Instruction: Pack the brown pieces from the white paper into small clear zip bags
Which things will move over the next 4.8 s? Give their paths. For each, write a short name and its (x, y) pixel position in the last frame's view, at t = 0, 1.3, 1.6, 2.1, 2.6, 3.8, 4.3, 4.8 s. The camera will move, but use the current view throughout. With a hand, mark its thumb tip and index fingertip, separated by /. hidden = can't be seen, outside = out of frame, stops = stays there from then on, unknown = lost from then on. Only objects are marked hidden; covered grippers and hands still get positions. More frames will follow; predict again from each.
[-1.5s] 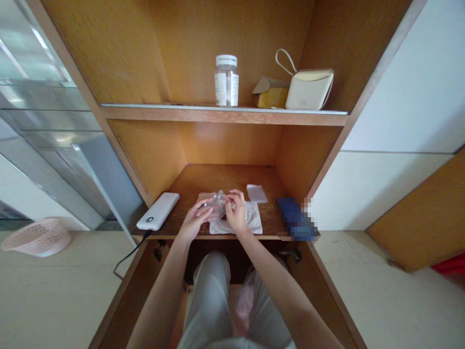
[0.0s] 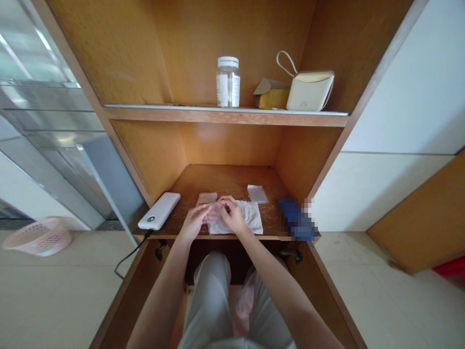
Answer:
small clear zip bag: (213, 213) (213, 214) (212, 215) (213, 218) (213, 218) (221, 202) (221, 199) (243, 188)
right hand: (220, 205)/(217, 206) (221, 204)/(216, 210) (218, 208)/(215, 209) (217, 209)/(215, 210) (217, 209)/(215, 210) (229, 200)/(227, 191) (229, 201)/(225, 192) (247, 189)/(248, 184)

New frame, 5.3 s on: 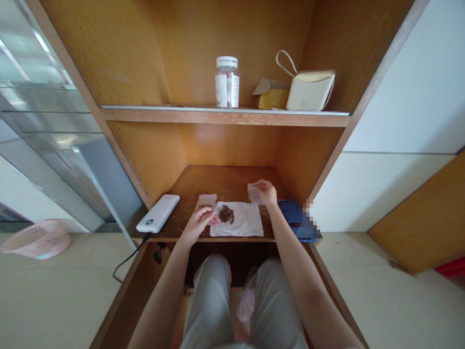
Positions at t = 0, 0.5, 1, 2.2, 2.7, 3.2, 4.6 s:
small clear zip bag: (207, 201) (207, 201) (207, 201) (207, 201) (208, 202) (208, 200) (207, 211)
left hand: (217, 212)/(217, 215) (217, 212)/(217, 215) (216, 212)/(216, 215) (202, 207)/(201, 203) (208, 210)/(211, 209) (202, 200)/(202, 200) (196, 205)/(196, 207)
right hand: (259, 188)/(259, 182) (256, 191)/(261, 182) (251, 200)/(255, 186) (250, 194)/(252, 186) (252, 196)/(252, 187) (253, 196)/(252, 187) (221, 211)/(219, 214)

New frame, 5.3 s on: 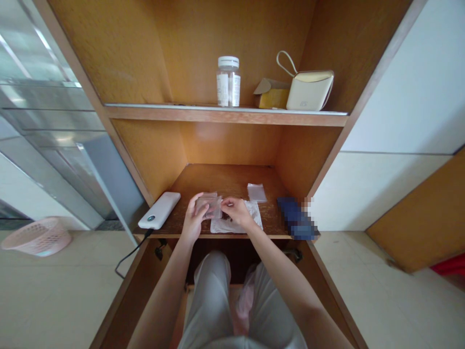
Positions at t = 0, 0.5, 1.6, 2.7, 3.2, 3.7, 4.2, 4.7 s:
left hand: (208, 206)/(204, 195) (214, 211)/(214, 212) (212, 210)/(211, 212) (212, 210)/(213, 202) (213, 217)/(207, 194) (212, 213)/(207, 198) (213, 214)/(208, 200) (221, 211)/(216, 197)
right hand: (221, 207)/(220, 208) (217, 210)/(216, 213) (225, 205)/(225, 206) (220, 199)/(219, 200) (217, 204)/(217, 205) (235, 190)/(230, 191) (237, 193)/(229, 192) (243, 193)/(232, 194)

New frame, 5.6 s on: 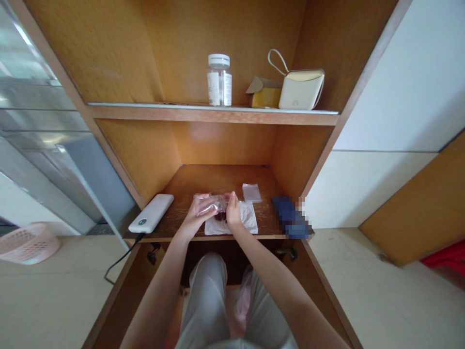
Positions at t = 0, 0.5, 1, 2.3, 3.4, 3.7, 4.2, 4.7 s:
small clear zip bag: (211, 205) (208, 206) (209, 202) (208, 210) (210, 214) stops
left hand: (215, 211)/(210, 198) (212, 212)/(205, 199) (211, 212)/(207, 198) (210, 210)/(212, 206) (209, 210)/(210, 208) stops
right hand: (234, 194)/(224, 197) (222, 199)/(220, 203) (226, 201)/(223, 201) (215, 208)/(214, 209) (218, 206)/(215, 209) (217, 206)/(214, 208) (216, 207)/(214, 209) (212, 210)/(212, 210)

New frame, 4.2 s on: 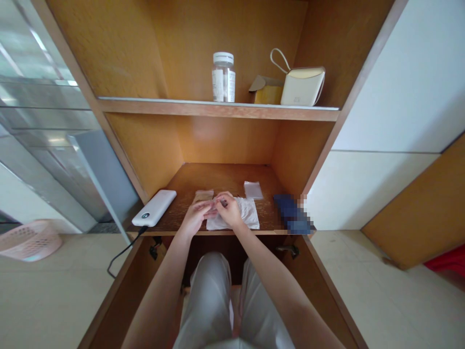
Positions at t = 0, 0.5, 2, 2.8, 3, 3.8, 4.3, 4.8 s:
small clear zip bag: (211, 208) (210, 210) (217, 200) (214, 193) (213, 193) (236, 176) (252, 188) (252, 189)
right hand: (218, 202)/(216, 203) (214, 204)/(214, 205) (225, 194)/(220, 188) (223, 200)/(229, 186) (222, 202)/(221, 195) (245, 177)/(244, 174) (257, 184)/(256, 181) (257, 188)/(254, 184)

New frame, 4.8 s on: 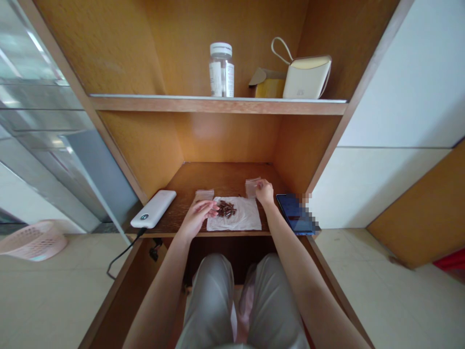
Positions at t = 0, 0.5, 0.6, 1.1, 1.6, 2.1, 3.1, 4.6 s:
left hand: (213, 205)/(216, 204) (213, 205)/(216, 204) (213, 205)/(216, 204) (213, 205)/(216, 204) (213, 205)/(216, 204) (207, 199)/(207, 197) (204, 193)/(204, 192) (210, 207)/(207, 196)
right hand: (259, 187)/(256, 183) (261, 189)/(258, 185) (261, 188)/(260, 183) (246, 194)/(252, 180) (249, 194)/(251, 181) (249, 194)/(251, 182) (248, 190)/(250, 181) (222, 198)/(220, 200)

